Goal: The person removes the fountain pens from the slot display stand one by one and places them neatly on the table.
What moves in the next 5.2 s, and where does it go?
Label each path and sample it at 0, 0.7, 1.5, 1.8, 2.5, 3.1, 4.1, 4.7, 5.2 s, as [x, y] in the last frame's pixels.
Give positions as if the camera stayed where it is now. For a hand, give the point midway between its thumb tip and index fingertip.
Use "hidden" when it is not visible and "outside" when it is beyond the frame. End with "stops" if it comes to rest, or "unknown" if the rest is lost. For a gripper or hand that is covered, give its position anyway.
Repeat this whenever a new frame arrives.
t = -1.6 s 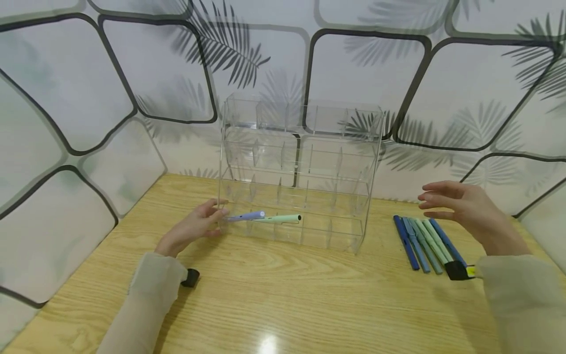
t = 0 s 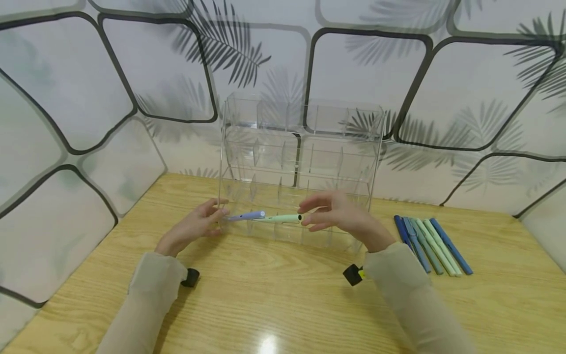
light green fountain pen: [278, 218] [278, 218] [296, 208] [310, 205] [357, 202] [417, 195] hidden [480, 235] [471, 241]
right hand: [300, 213] [285, 218] [314, 201] [332, 199] [380, 195] [444, 185] unknown

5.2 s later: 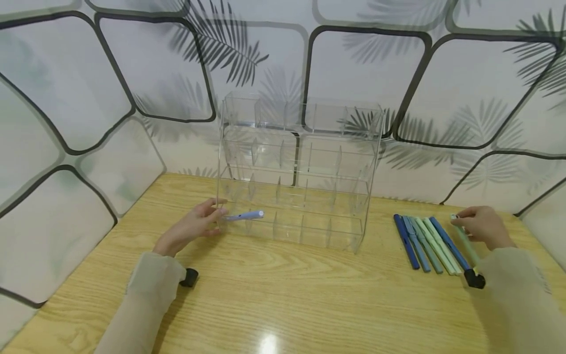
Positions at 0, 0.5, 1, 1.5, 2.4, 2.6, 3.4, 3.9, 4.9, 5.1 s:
periwinkle blue fountain pen: [243, 216] [243, 216] [243, 216] [243, 216] [243, 216] [243, 216] [241, 215] [249, 213] [296, 195] [312, 192]

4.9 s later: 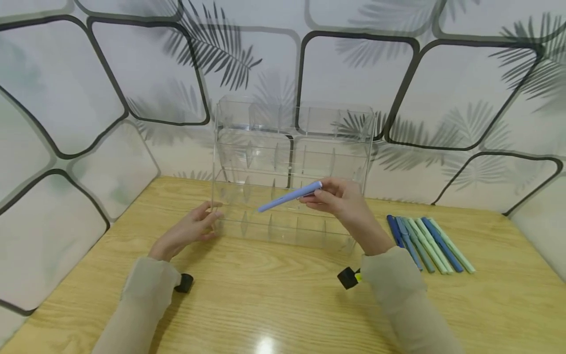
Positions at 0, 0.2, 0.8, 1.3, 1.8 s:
periwinkle blue fountain pen: [290, 197] [306, 194] [357, 183] [405, 184] [449, 204]
right hand: [311, 190] [331, 188] [386, 181] [436, 182] [464, 182]

